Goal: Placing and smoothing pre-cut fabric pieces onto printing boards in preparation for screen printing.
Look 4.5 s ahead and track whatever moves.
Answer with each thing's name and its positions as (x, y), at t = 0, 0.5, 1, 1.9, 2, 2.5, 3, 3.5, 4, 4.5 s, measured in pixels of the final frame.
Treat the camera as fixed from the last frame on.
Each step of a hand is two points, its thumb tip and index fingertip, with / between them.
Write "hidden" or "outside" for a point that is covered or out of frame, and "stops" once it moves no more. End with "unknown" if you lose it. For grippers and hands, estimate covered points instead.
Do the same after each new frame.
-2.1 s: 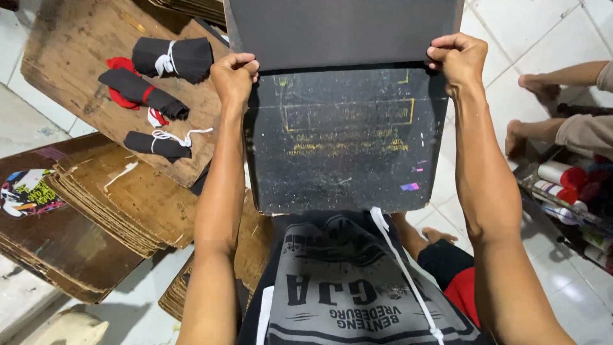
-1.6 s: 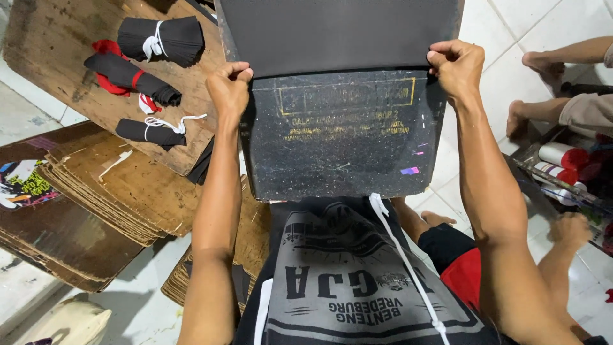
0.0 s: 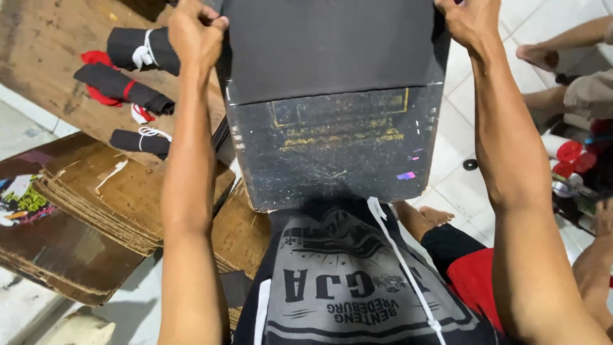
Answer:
dark gray sleeve-shaped fabric piece: (333, 46) (332, 49) (330, 47) (326, 37) (332, 36) (326, 36) (324, 44) (318, 47) (316, 23) (310, 35)
left hand: (222, 20)/(215, 19) (217, 19)/(215, 17) (212, 16)/(208, 19) (316, 110)/(290, 77) (306, 104)/(271, 75) (285, 47)/(244, 13) (323, 63)/(287, 28) (286, 69)/(245, 40) (315, 14)/outside (265, 30)/(216, 2)

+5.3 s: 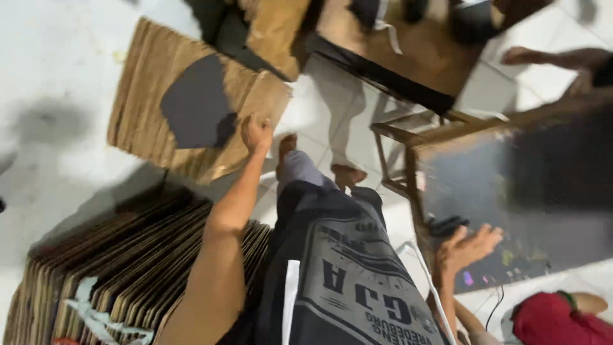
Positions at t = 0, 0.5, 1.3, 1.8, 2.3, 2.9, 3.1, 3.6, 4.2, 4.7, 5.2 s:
dark gray sleeve-shaped fabric piece: (196, 102) (204, 103) (198, 97) (277, 55) (378, 140) (579, 281) (561, 298) (467, 228) outside outside outside
left hand: (267, 122)/(258, 115) (220, 148)/(214, 136) (203, 115)/(194, 107) (285, 82)/(271, 81) (325, 104)/(335, 91) (520, 145)/(534, 145) (542, 184)/(551, 184) (491, 165)/(489, 158) outside outside (603, 130)/(604, 129)
right hand: (465, 228)/(490, 225) (379, 200)/(384, 184) (343, 158)/(352, 147) (273, 106)/(278, 100) (471, 184)/(479, 181) outside outside (479, 279)/(477, 281) outside outside (595, 260)/(603, 263)

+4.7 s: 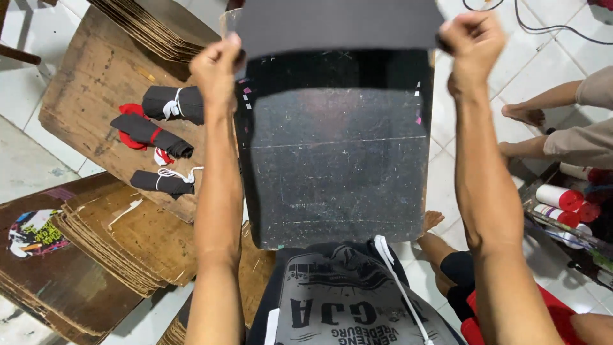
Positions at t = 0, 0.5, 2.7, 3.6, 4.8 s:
dark gray sleeve-shaped fabric piece: (340, 24) (332, 51) (331, 103) (332, 103) (329, 98)
left hand: (238, 44)/(238, 45) (251, 93)/(252, 89) (235, 74)/(232, 75) (237, 84)/(230, 88) (363, 154)/(343, 124)
right hand: (443, 30)/(454, 24) (415, 79)/(418, 74) (421, 74)/(432, 71) (433, 69)/(450, 68) (345, 158)/(348, 130)

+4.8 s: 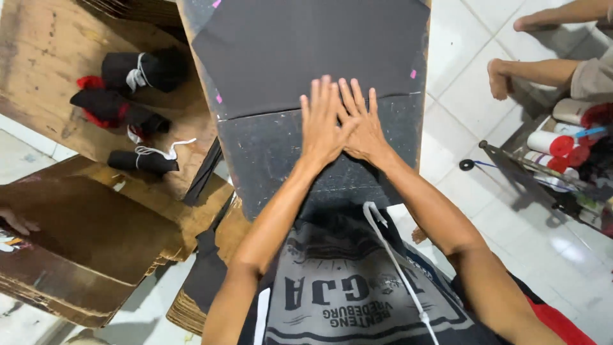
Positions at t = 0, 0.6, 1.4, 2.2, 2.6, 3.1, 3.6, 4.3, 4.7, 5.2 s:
dark gray sleeve-shaped fabric piece: (311, 53) (313, 54) (312, 31) (315, 37) stops
dark gray sleeve-shaped fabric piece: (204, 273) (204, 273) (204, 273) (204, 273) (204, 273) (214, 291) (170, 318) (209, 313) outside (323, 282)
left hand: (352, 117)/(328, 84) (346, 66)/(319, 36) (272, 34)/(227, 6) (224, 181)/(208, 180) (237, 274)/(241, 276) (228, 293)/(230, 292) (189, 329)/(184, 326) (222, 324)/(218, 327) outside (281, 285)/(286, 279)
right hand: (333, 122)/(334, 90) (350, 83)/(358, 49) (300, 27)/outside (388, 37)/(404, 3) (315, 172)/(309, 160) (254, 262)/(237, 262) (213, 309)/(195, 301) (220, 307)/(216, 303) (251, 327)/(260, 282) (375, 316)/(386, 300)

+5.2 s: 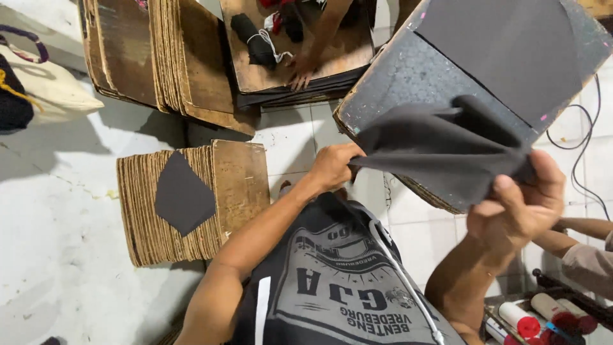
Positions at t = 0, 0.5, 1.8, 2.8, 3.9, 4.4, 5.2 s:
dark gray sleeve-shaped fabric piece: (443, 149) (463, 167) (434, 124) (439, 164) (361, 192) (355, 184) (268, 143)
left hand: (351, 162)/(364, 157) (356, 101)/(369, 92) (369, 107)/(378, 94) (388, 145)/(392, 125) (322, 178)/(329, 163) (313, 174)/(320, 158) (249, 154)/(251, 140)
right hand: (504, 178)/(539, 158) (564, 202)/(587, 203) (472, 202)/(484, 194) (484, 209)/(498, 199) (418, 222)/(429, 212) (419, 197)/(427, 185) (297, 136)/(296, 125)

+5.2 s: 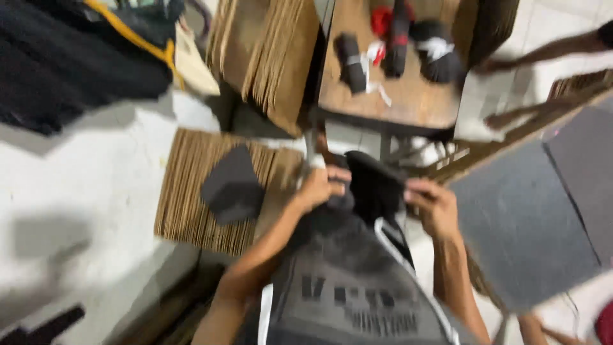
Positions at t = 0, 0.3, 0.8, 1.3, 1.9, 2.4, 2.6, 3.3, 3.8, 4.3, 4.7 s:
dark gray sleeve-shaped fabric piece: (372, 187) (353, 166) (316, 146) (372, 145) (409, 212) (435, 273) (433, 276) (441, 271) (451, 280) (448, 287) (447, 283)
left hand: (344, 187)/(350, 173) (329, 178)/(333, 163) (314, 175)/(315, 159) (336, 161)/(338, 145) (375, 185)/(379, 172) (392, 250)/(398, 238) (402, 251)/(409, 240) (404, 247)/(411, 238) (414, 250)/(421, 240) (411, 255)/(418, 245) (401, 249)/(408, 237)
right hand: (405, 194)/(409, 183) (375, 169)/(378, 154) (351, 152)/(349, 140) (402, 157)/(410, 143) (433, 251)/(441, 242) (456, 306)/(465, 299) (459, 313)/(469, 306) (468, 306)/(477, 298) (476, 320)/(486, 315) (475, 331)/(485, 326) (475, 333)/(485, 327)

